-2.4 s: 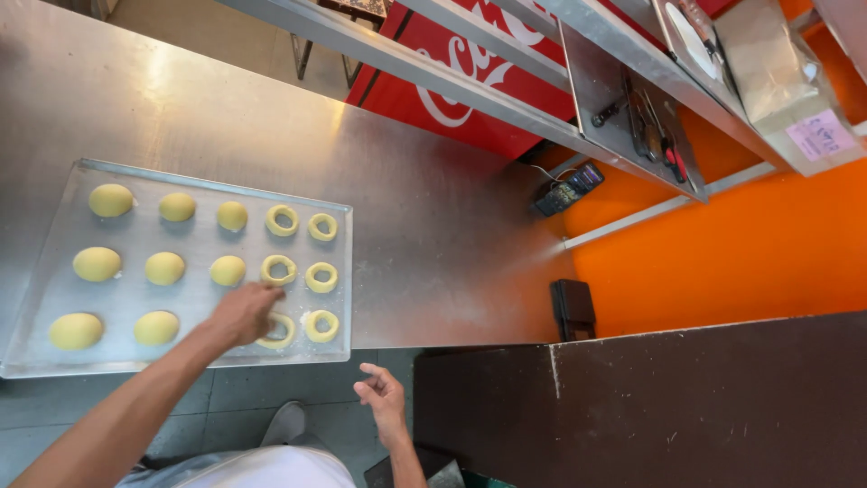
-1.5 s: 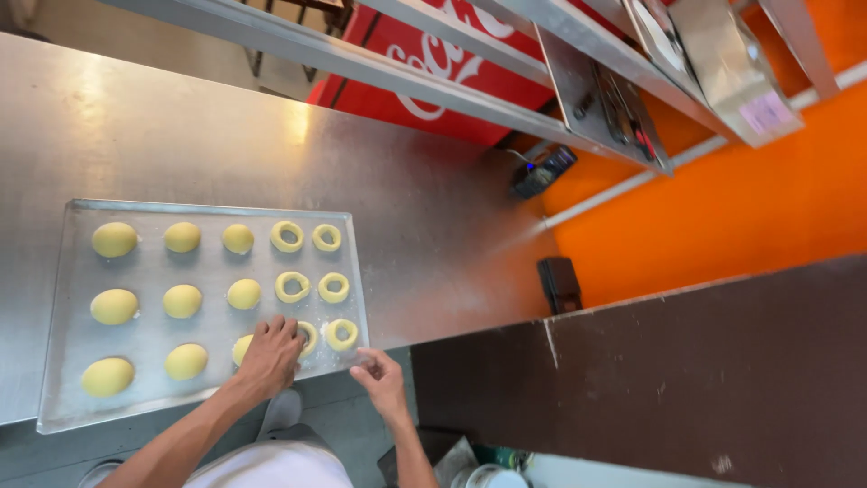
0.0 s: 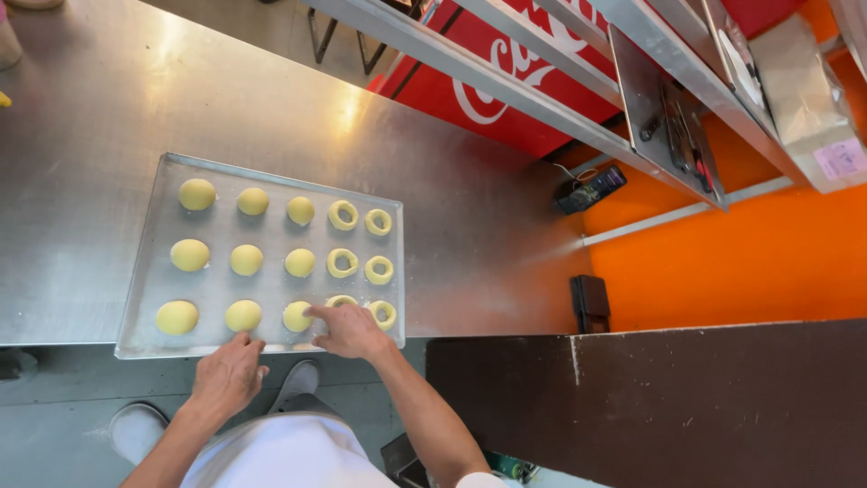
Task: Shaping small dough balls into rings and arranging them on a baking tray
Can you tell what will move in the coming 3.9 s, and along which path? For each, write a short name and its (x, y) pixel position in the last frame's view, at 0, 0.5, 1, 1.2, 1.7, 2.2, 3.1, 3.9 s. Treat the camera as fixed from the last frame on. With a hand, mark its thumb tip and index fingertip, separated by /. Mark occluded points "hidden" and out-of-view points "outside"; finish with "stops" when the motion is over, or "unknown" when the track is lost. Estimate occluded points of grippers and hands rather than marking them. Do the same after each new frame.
yellow dough piece: (297, 316) (299, 311) (290, 316) (294, 314) (294, 319) (317, 332) (305, 310) (346, 333)
left hand: (263, 369)/(257, 357) (261, 375)/(259, 353) (244, 380)/(259, 344) (249, 369)/(255, 351) (292, 351)/(272, 323) (297, 347)/(314, 341) (299, 320)/(303, 303) (330, 334)/(350, 323)
right hand: (315, 340)/(308, 311) (311, 338)/(303, 312) (285, 362)/(289, 319) (316, 360)/(293, 316) (305, 340)/(299, 328) (329, 340)/(324, 324) (303, 341)/(303, 322) (339, 358)/(336, 337)

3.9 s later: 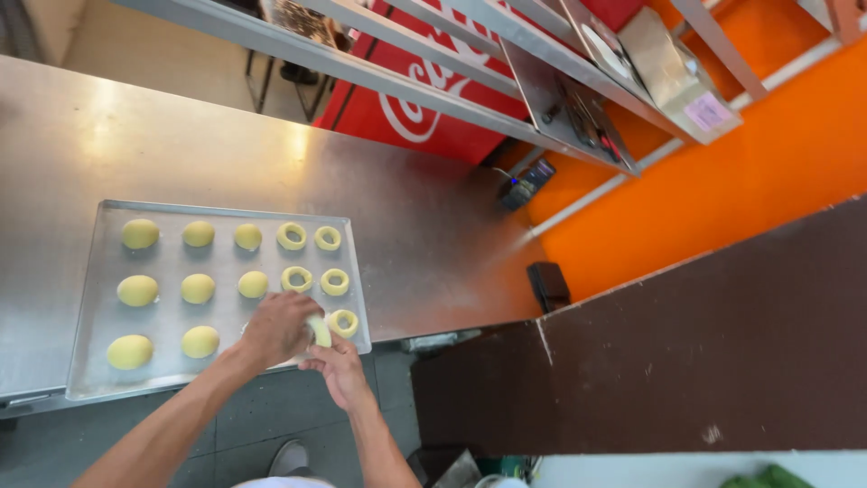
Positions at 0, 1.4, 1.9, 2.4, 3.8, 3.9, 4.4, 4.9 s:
yellow dough piece: (318, 331) (306, 354) (304, 335) (294, 365) (247, 350) (236, 361) (265, 355) (187, 376)
left hand: (301, 330)/(320, 318) (293, 349)/(310, 343) (293, 332)/(307, 322) (286, 364)/(302, 348) (257, 382)/(252, 293) (245, 331)/(239, 257) (273, 382)/(234, 305) (213, 347)/(182, 255)
right hand: (311, 346)/(306, 329) (311, 354)/(307, 368) (294, 353)/(296, 338) (290, 356)/(286, 375) (255, 379)/(242, 358) (239, 435)/(238, 422) (292, 368)/(256, 328) (198, 470)/(193, 455)

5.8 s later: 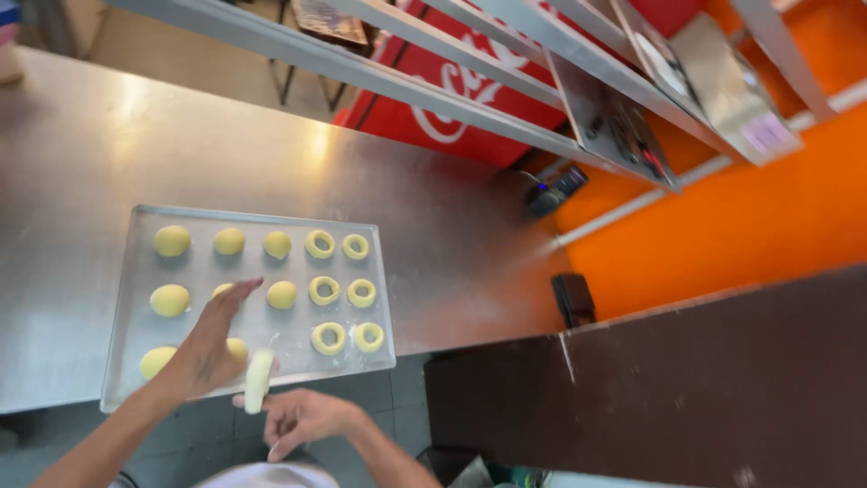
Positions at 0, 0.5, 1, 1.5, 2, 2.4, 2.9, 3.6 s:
yellow dough piece: (257, 381) (299, 343) (292, 337) stops
left hand: (276, 371)/(256, 285) (314, 365)/(324, 328) (280, 329)/(294, 320) (290, 359)/(286, 341) (277, 333)/(291, 320) (260, 332)/(256, 330) (256, 328)/(253, 330) (272, 323)/(265, 326)
right hand: (272, 456)/(272, 444) (385, 330)/(389, 295) (360, 351)/(370, 328) (376, 329)/(379, 307) (320, 318)/(308, 290) (300, 302)/(291, 282) (292, 307)/(281, 291) (291, 306)/(290, 304)

